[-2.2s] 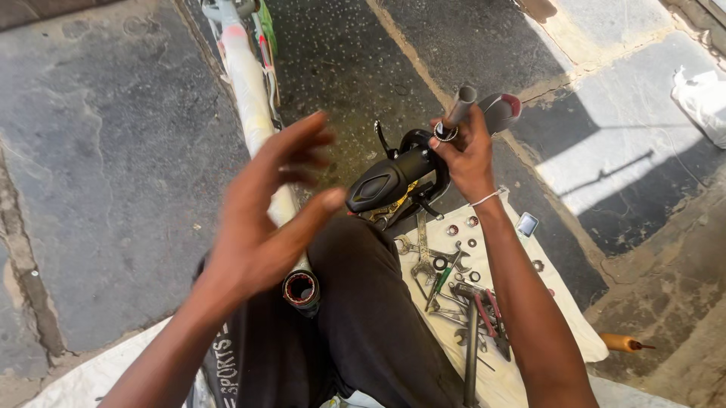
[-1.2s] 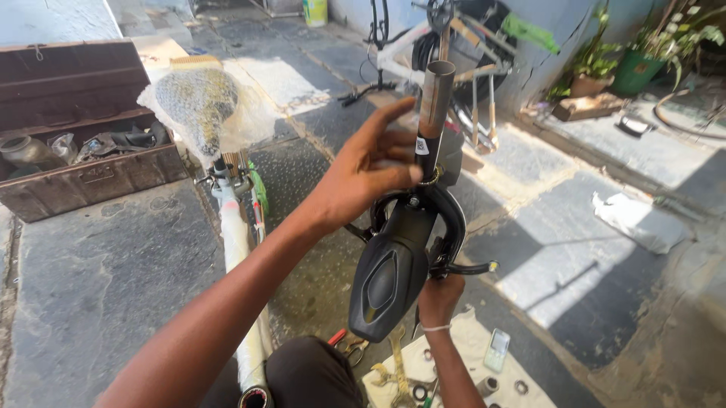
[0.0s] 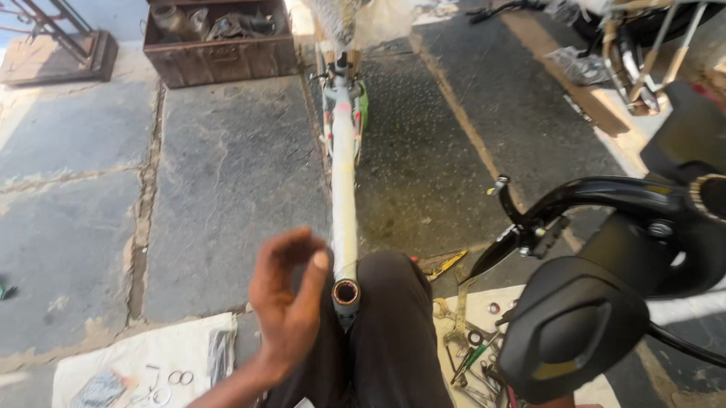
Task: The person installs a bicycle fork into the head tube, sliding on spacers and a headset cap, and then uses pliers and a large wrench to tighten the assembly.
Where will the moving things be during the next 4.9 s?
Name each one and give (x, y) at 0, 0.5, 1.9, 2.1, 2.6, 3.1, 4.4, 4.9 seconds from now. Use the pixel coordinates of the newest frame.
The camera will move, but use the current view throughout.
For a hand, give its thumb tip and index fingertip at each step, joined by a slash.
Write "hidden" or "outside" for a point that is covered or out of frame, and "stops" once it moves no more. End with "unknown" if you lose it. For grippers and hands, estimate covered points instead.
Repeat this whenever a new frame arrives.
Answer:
black bicycle fork with mudguard: (647, 221) (642, 240) (529, 148) (418, 195) (349, 201) (339, 208) hidden (391, 307)
white wrapped bicycle frame: (344, 170) (346, 170) (345, 84) (347, 83) (360, 76) (345, 84) (300, 121) (292, 114)
left hand: (322, 253)/(306, 226) (379, 295)/(331, 262) (355, 79)/(331, 53) (359, 32)/(347, 29) (376, 10)/(355, 3) (355, 39)/(334, 28) (326, 218)/(285, 183) (315, 204)/(277, 172)
right hand: (555, 265)/(555, 263) (594, 286)/(585, 292) (481, 221)/(494, 208) (406, 254)/(411, 248) (359, 267)/(362, 274) (350, 264)/(357, 277) unknown

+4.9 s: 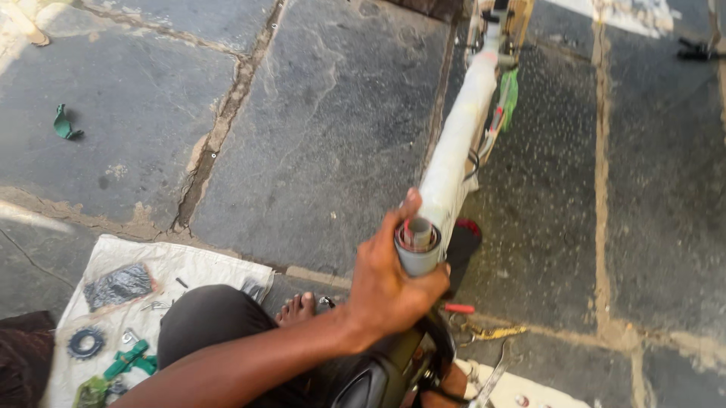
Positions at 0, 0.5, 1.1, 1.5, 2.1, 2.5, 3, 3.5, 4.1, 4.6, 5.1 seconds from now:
black bicycle fork with mudguard: (417, 334) (377, 257) (351, 266) (362, 302) (381, 342) (410, 361) (378, 298) (419, 345) (399, 325) (409, 319) (408, 317)
white wrapped bicycle frame: (462, 125) (461, 140) (450, 208) (442, 233) (487, 248) (470, 236) (439, 219) (489, 215) (514, 211) (520, 207) (524, 201)
black threaded headset ring: hidden hidden hidden hidden hidden hidden hidden hidden (492, 289) (509, 304) (507, 311)
left hand: (440, 265)/(414, 199) (431, 210)/(412, 142) (415, 248)/(410, 182) (413, 279)/(413, 230) (465, 296)/(472, 248) (435, 288)/(441, 244) (366, 271)/(376, 251) (431, 293)/(436, 243) (473, 309)/(478, 253) (490, 318)/(489, 262) (491, 321)/(491, 266)
right hand: (421, 342)/(417, 342) (396, 316)/(396, 317) (364, 312)/(367, 313) (363, 314)/(370, 322) (387, 323)/(400, 303) outside outside (535, 382)/(545, 379) (501, 279)/(489, 271) (514, 333)/(508, 287) (476, 331)/(508, 291)

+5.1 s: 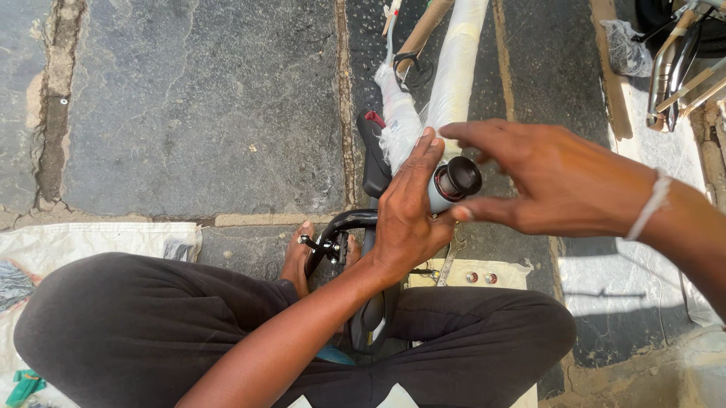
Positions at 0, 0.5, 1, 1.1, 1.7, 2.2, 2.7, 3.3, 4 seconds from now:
white wrapped bicycle frame: (458, 62) (455, 70) (457, 71) (457, 71) (458, 76) (457, 78) stops
right hand: (440, 201)/(460, 158) (464, 195)/(448, 128) (454, 182)/(443, 111) (460, 162)/(459, 106) (473, 157)/(477, 128) (462, 169)/(458, 119) (460, 172)/(463, 106) (469, 188)/(460, 119) (488, 245)/(461, 171)

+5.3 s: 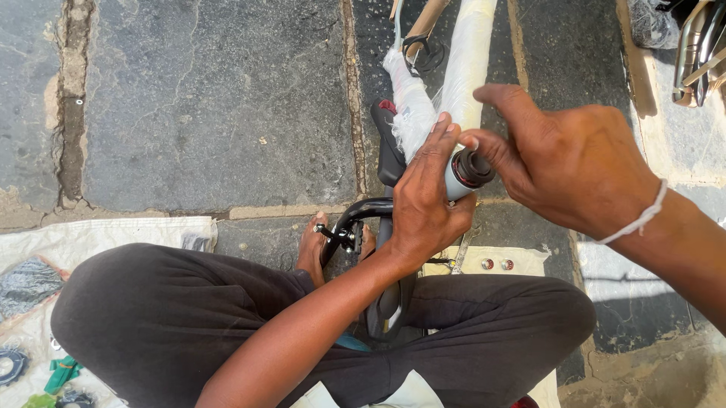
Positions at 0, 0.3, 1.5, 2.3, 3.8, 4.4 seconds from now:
left hand: (462, 189)/(452, 126) (462, 188)/(452, 125) (459, 188)/(444, 121) (461, 187)/(424, 114) (471, 187)/(427, 116) (469, 183)/(431, 110)
right hand: (472, 162)/(469, 102) (495, 161)/(483, 113) (524, 223)/(485, 167) (487, 170)/(474, 101) (473, 194)/(452, 123) (470, 189)/(451, 117)

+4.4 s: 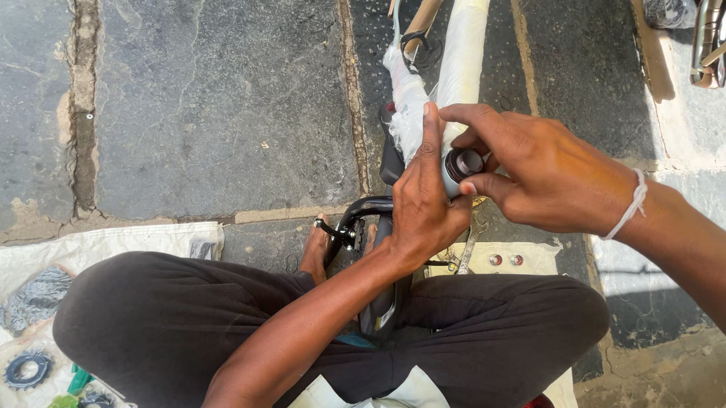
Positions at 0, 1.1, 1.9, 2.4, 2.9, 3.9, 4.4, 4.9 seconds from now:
black bicycle fork with mudguard: (381, 209) (378, 205) (386, 224) stops
white wrapped bicycle frame: (463, 54) (457, 56) (453, 74) (455, 64) (452, 67) (465, 31) stops
left hand: (466, 179)/(422, 108) (459, 180)/(415, 107) (495, 177)/(467, 150) (500, 162)/(466, 154) (503, 163)/(461, 158) (485, 170)/(456, 157) (496, 165)/(465, 153) (500, 162)/(460, 147)
right hand: (465, 186)/(441, 114) (464, 189)/(427, 107) (456, 24)/outside (453, 8)/(414, 1) outside outside outside outside

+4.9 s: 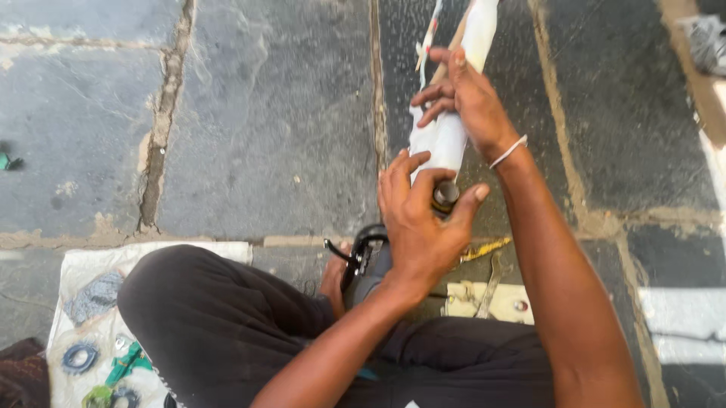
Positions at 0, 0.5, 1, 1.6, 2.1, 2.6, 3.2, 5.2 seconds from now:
black bicycle fork with mudguard: (378, 249) (378, 249) (378, 249) (378, 249) (378, 249) (378, 249) (378, 249) (404, 259)
white wrapped bicycle frame: (465, 79) (468, 78) (465, 86) (489, 68) (490, 82) (491, 98) (471, 66) (454, 140)
dark brown rag: (20, 376) (20, 376) (20, 376) (20, 376) (10, 401) outside (406, 62) (162, 198)
left hand: (493, 197)/(458, 182) (502, 194)/(466, 183) (500, 196)/(463, 190) (477, 272)/(450, 196) (28, 383)/outside outside (417, 31)/(421, 35) (426, 258)/(423, 226)
right hand: (466, 51)/(430, 50) (470, 50)/(431, 51) (479, 51)/(436, 48) (439, 71)/(443, 69) unknown

